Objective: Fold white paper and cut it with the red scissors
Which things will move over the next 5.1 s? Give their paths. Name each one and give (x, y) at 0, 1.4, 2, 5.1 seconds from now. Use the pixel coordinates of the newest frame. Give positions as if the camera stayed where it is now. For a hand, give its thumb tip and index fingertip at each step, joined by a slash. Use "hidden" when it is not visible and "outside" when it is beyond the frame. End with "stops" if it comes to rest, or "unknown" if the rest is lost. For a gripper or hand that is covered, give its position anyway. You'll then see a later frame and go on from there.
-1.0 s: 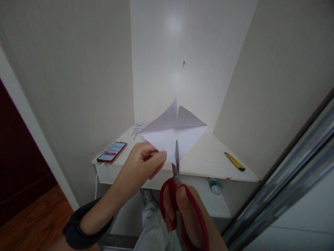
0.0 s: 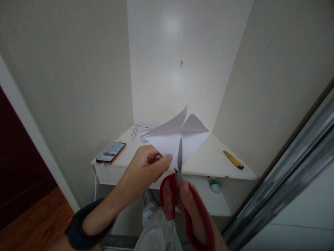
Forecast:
red-handled scissors: (180, 181) (180, 182) (180, 181) (176, 189)
white paper square: (176, 138) (176, 144) (176, 142) (171, 147)
left hand: (172, 154)/(160, 173) (171, 156)/(159, 172) (171, 156)/(162, 167) (165, 149)/(157, 162)
right hand: (188, 179)/(170, 208) (190, 183)/(166, 204) (189, 177)/(167, 205) (171, 200)/(153, 200)

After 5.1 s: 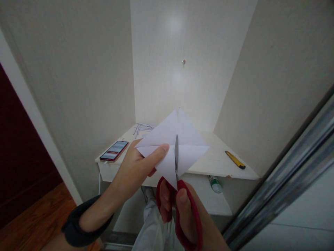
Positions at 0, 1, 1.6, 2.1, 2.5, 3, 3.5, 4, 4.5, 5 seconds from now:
red-handled scissors: (177, 185) (179, 195) (202, 167) (190, 175) (190, 173) (192, 169) (194, 173) stops
white paper square: (173, 145) (156, 137) (169, 185) (175, 203) (173, 205) (173, 209) (173, 210) (177, 212) (180, 213) (175, 212)
left hand: (167, 146)/(159, 159) (153, 141)/(148, 150) (165, 185)/(160, 195) (175, 187)/(175, 187) (175, 187)/(175, 189) (177, 188)/(176, 197) (178, 187)/(176, 196) (180, 188)/(178, 200) (182, 189)/(184, 200) (180, 190)/(177, 201)
right hand: (172, 195)/(155, 196) (178, 203)/(173, 224) (182, 175)/(187, 173) (175, 188)/(181, 184) (175, 186)/(180, 185) (179, 178)/(182, 185) (177, 183)/(182, 184) (177, 189)/(185, 189) (180, 189)/(186, 189) (179, 185)/(182, 190)

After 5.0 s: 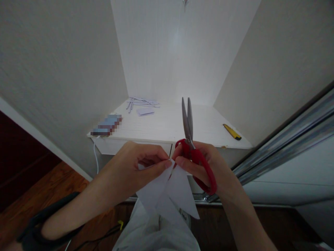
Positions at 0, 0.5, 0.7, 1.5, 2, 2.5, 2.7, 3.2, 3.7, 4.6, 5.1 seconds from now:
red-handled scissors: (192, 147) (193, 147) (191, 147) (192, 145) (206, 137) (211, 143) (214, 144) (220, 150) (205, 145) (193, 155) (186, 161)
white paper square: (167, 190) (167, 191) (169, 186) (165, 167) (172, 196) (175, 187) (177, 195) (177, 193) (162, 194) (156, 181) (153, 185)
left hand: (173, 164)/(170, 176) (172, 161)/(168, 176) (170, 160)/(169, 171) (166, 153)/(168, 155) (177, 159)/(176, 161) (179, 160)/(177, 162) (177, 160)/(178, 163) (179, 162)/(179, 165) (176, 159)/(180, 163) (169, 153)/(174, 155) (163, 154)/(172, 157)
right hand: (173, 159)/(177, 164) (173, 159)/(177, 163) (175, 163)/(179, 162) (172, 154)/(176, 155) (182, 153)/(184, 154) (181, 165)/(184, 161) (178, 164)/(186, 162) (178, 164)/(187, 166) (176, 159)/(183, 161) (176, 166)/(191, 160) (177, 168)/(190, 165)

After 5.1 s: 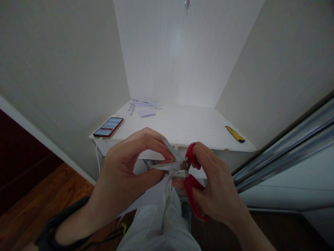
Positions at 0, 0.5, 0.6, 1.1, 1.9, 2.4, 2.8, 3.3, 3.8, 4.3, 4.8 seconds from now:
red-handled scissors: (186, 167) (186, 166) (186, 167) (186, 155) (187, 117) (202, 101) (198, 97) (196, 98) (193, 100) (193, 97) (190, 98)
white paper square: (151, 194) (151, 193) (151, 192) (153, 176) (161, 131) (153, 123) (169, 121) (166, 127) (167, 130) stops
left hand: (163, 160)/(172, 164) (164, 160)/(172, 166) (165, 159)/(173, 164) (166, 149)/(173, 155) (174, 113)/(177, 118) (165, 100)/(164, 106) (174, 101)/(175, 104) (169, 109)/(173, 108) (171, 108)/(173, 100) (173, 110)/(172, 114) (173, 109)/(173, 109)
right hand: (177, 174)/(191, 172) (175, 176)/(190, 170) (177, 174)/(191, 171) (176, 161)/(190, 160) (181, 120)/(191, 123) (188, 111)/(186, 109) (171, 113)/(182, 110) (172, 116)/(180, 110) (166, 115)/(178, 109) stops

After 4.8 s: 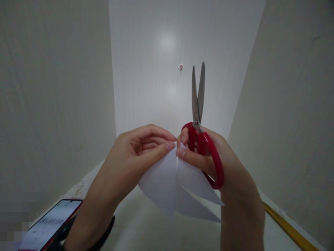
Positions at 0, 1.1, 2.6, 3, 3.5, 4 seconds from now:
red-handled scissors: (197, 128) (193, 126) (193, 133) (194, 131) (194, 133) (195, 127)
white paper square: (174, 183) (169, 167) (159, 169) (167, 167) (168, 169) (173, 168)
left hand: (179, 144)/(179, 144) (175, 144)/(173, 135) (166, 158)/(172, 149) (175, 146)/(178, 152) (178, 150)/(181, 157) (177, 152)/(181, 156)
right hand: (173, 156)/(184, 145) (175, 147)/(180, 141) (178, 148)/(180, 142) (180, 146)/(182, 135) (179, 148)/(182, 140) (177, 146)/(183, 140)

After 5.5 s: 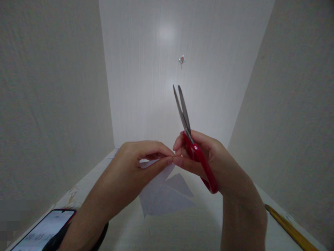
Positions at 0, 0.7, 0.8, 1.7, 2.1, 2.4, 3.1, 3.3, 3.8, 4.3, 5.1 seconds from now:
red-handled scissors: (192, 142) (198, 140) (192, 143) (195, 141) (198, 139) (200, 139) (199, 139) (198, 137) (196, 137) (193, 134) (215, 137)
white paper square: (163, 188) (166, 189) (168, 187) (163, 171) (165, 178) (164, 180) (166, 180) (164, 174) (164, 173) (164, 177) (174, 222)
left hand: (175, 158)/(177, 166) (174, 158)/(173, 165) (174, 158)/(174, 165) (168, 153)/(172, 156) (167, 151)/(171, 155) (170, 153)/(173, 158) (166, 152)/(170, 156) (165, 150)/(169, 153) (164, 151)/(168, 154) (165, 149)/(167, 151) (181, 166)/(174, 166)
right hand: (168, 161)/(175, 152) (175, 155)/(179, 149) (174, 158)/(177, 150) (173, 154)/(178, 147) (174, 151)/(177, 146) (173, 152)/(178, 146) (173, 149)/(177, 145) (174, 148)/(178, 143) (172, 149)/(178, 142) (173, 149)/(176, 141) (172, 184)/(185, 156)

